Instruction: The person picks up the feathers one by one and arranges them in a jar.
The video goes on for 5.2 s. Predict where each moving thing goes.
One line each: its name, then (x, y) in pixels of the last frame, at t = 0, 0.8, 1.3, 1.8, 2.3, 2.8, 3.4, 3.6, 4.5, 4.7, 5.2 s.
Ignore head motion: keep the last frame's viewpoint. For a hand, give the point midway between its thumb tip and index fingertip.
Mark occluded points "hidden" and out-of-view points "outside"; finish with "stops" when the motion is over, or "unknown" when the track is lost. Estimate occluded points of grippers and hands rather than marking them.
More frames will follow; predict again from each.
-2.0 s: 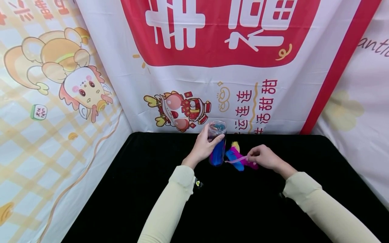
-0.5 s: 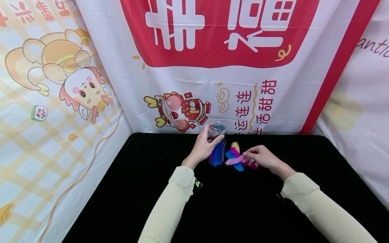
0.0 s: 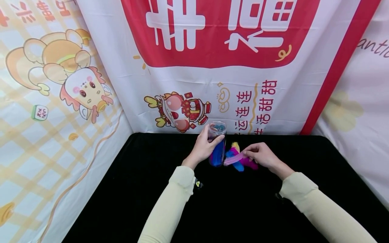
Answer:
light pink feather: (233, 159) (231, 150) (230, 145) (230, 140) (231, 136) (231, 134) (230, 129) (230, 127) (229, 119) (228, 117) (223, 115)
right hand: (240, 152) (236, 140) (233, 136) (232, 130) (233, 125) (232, 122) (231, 117) (232, 115) (232, 107) (231, 104) (228, 104)

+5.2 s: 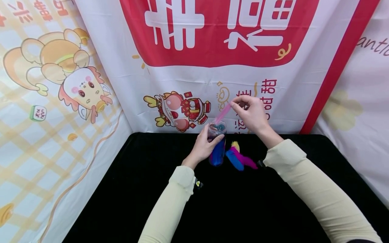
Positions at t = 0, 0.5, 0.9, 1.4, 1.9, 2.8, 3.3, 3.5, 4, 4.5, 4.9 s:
light pink feather: (222, 114) (222, 120) (221, 125) (221, 129) (220, 133) (218, 139) (218, 155) stops
right hand: (227, 103) (224, 109) (222, 114) (219, 120) (218, 123) (214, 126) (213, 126) (213, 125) (217, 124) (220, 123) (222, 123)

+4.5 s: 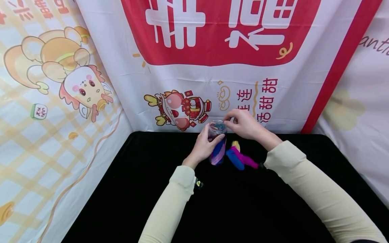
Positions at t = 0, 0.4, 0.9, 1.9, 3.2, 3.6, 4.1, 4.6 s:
right hand: (220, 123) (223, 122) (225, 125) (227, 136) (227, 146) (226, 148) (225, 151) (226, 151)

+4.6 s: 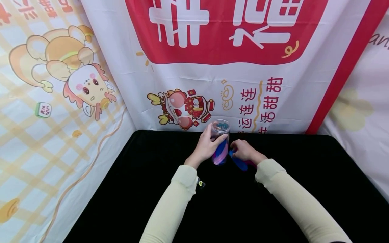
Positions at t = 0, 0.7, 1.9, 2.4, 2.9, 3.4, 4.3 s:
blue feather: (238, 161) (239, 159) (239, 156) (237, 155) (236, 152) (236, 150) (236, 147)
right hand: (229, 151) (228, 149) (231, 142) (232, 142) (233, 140) (234, 137) (235, 134)

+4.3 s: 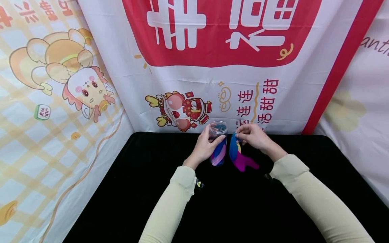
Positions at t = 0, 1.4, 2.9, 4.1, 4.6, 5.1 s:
blue feather: (233, 147) (235, 141) (234, 132) (228, 120) (225, 115) (224, 117)
right hand: (232, 135) (232, 128) (233, 118) (230, 106) (229, 101) (227, 104)

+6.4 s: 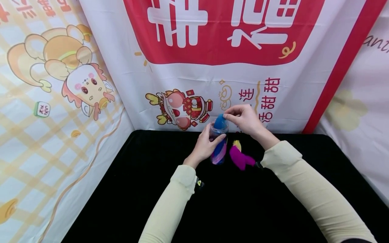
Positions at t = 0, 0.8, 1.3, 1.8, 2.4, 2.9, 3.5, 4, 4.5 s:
blue feather: (219, 126) (218, 131) (217, 135) (217, 153) stops
right hand: (220, 115) (219, 123) (217, 125) (218, 124) (219, 121) (221, 120) (225, 121) (229, 123) (230, 125)

